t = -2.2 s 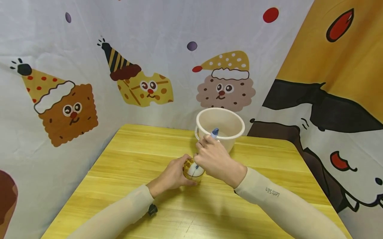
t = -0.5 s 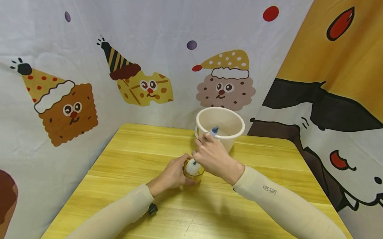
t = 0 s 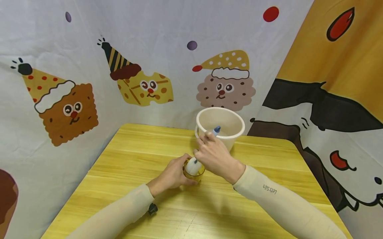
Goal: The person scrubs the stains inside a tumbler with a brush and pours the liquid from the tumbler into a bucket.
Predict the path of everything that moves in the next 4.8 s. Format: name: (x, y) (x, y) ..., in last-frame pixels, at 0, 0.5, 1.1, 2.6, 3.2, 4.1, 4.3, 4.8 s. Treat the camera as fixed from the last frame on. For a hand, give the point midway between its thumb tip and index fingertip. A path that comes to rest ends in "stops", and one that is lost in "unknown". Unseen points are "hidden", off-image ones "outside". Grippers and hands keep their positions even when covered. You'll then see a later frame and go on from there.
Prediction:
sponge brush with blue and white handle: (205, 148) (207, 147) (209, 149) (222, 153) (227, 155) (233, 159) (236, 160) (242, 161)
right hand: (203, 154) (207, 153) (209, 155) (219, 155) (224, 158) (231, 161) (234, 162) (241, 163)

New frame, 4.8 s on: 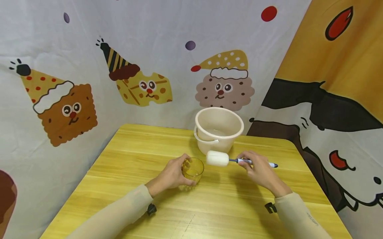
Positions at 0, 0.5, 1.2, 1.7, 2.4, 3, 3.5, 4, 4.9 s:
sponge brush with blue and white handle: (241, 161) (247, 163) (253, 165) (255, 168) (256, 169) stops
right hand: (239, 163) (246, 164) (251, 166) (254, 169) (254, 171) (254, 171) (254, 172) (253, 171) (249, 152)

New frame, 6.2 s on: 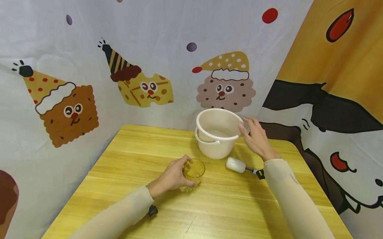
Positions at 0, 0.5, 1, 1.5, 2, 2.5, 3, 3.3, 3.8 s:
amber glass tumbler: (194, 173) (193, 173) (193, 173) (194, 172) (194, 172) (194, 168) (193, 160) (193, 154) (193, 146)
left hand: (195, 175) (195, 175) (195, 176) (195, 175) (195, 175) (196, 171) (196, 163) (196, 158) (196, 148)
right hand: (243, 121) (237, 118) stops

